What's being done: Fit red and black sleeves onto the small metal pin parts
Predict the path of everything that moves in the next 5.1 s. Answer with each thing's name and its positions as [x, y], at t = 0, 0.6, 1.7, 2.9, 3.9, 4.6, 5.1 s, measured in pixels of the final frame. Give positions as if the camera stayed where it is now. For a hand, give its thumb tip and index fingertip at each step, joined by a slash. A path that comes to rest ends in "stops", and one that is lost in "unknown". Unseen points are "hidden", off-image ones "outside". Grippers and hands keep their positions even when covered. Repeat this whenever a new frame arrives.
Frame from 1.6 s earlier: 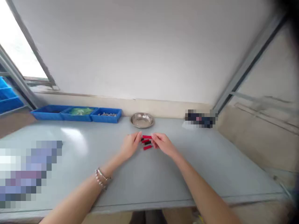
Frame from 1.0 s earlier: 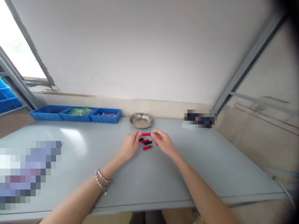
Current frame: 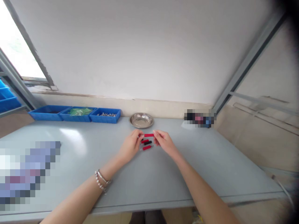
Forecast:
red-sleeved metal pin: [149, 135] [149, 136] [149, 137] [149, 139] [148, 150] stops
left hand: [143, 137]/[144, 138] [143, 139]/[144, 138] [145, 140]/[146, 138] [146, 142]/[145, 144] [149, 153]/[145, 151] [141, 144]/[140, 144] [140, 144]/[140, 144]
right hand: [154, 131]/[155, 141] [154, 131]/[155, 140] [153, 132]/[155, 142] [157, 129]/[157, 136] [161, 141]/[163, 142] [159, 140]/[160, 142] [156, 140]/[158, 143]

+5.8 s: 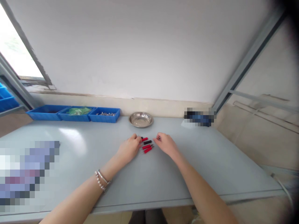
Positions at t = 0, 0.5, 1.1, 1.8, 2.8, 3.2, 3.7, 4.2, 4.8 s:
black-sleeved metal pin: [148, 142] [148, 142] [148, 142] [148, 142] [148, 143] [148, 140] [148, 137] [147, 138] [147, 135]
left hand: [140, 144]/[140, 144] [141, 144]/[140, 145] [140, 145]/[140, 145] [141, 145]/[141, 146] [141, 144]/[141, 146] [142, 142]/[141, 143] [142, 140]/[142, 141] [142, 140]/[143, 140] [142, 137]/[143, 138]
right hand: [155, 140]/[157, 142] [154, 138]/[156, 141] [153, 137]/[154, 140] [152, 136]/[153, 140] [152, 136]/[154, 140] [153, 135]/[154, 139] [154, 131]/[154, 136] stops

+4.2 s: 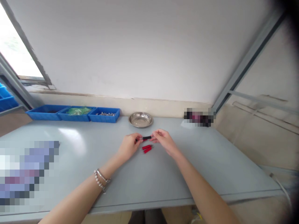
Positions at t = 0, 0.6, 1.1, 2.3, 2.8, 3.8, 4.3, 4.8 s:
right hand: [152, 131]/[154, 136] [153, 131]/[153, 136] [153, 132]/[153, 137] [152, 133]/[153, 140] [152, 131]/[155, 145] [154, 130]/[154, 138] stops

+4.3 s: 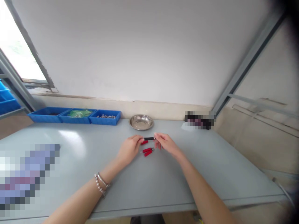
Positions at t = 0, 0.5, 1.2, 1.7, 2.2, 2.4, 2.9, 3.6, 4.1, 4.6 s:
black-sleeved metal pin: [149, 139] [149, 138] [148, 138] [149, 139] [149, 139] [149, 139] [144, 142] [145, 145] stops
left hand: [142, 140]/[144, 142] [143, 140]/[144, 141] [142, 140]/[143, 142] [143, 140]/[144, 142] [143, 140]/[144, 142] [143, 140]/[144, 142] [139, 143]/[139, 145] [139, 146]/[139, 145] [138, 144]/[139, 144] [138, 144]/[138, 146]
right hand: [155, 133]/[155, 142] [155, 133]/[155, 142] [154, 134]/[155, 141] [154, 135]/[156, 144] [154, 135]/[156, 144] [153, 135]/[155, 143] [160, 132]/[160, 136] [163, 134]/[163, 138] [163, 139]/[161, 138] [162, 142]/[160, 141]

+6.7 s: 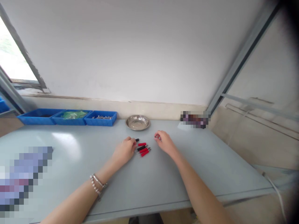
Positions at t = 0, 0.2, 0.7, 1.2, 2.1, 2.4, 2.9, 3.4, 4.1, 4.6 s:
red-sleeved metal pin: [142, 144] [143, 139] [145, 139] stops
right hand: [156, 138]/[154, 138] [154, 138]/[153, 137] [151, 140]/[150, 139] [151, 138]/[150, 138] [150, 138]/[150, 138] [149, 140]/[149, 138] [150, 138]/[150, 139] stops

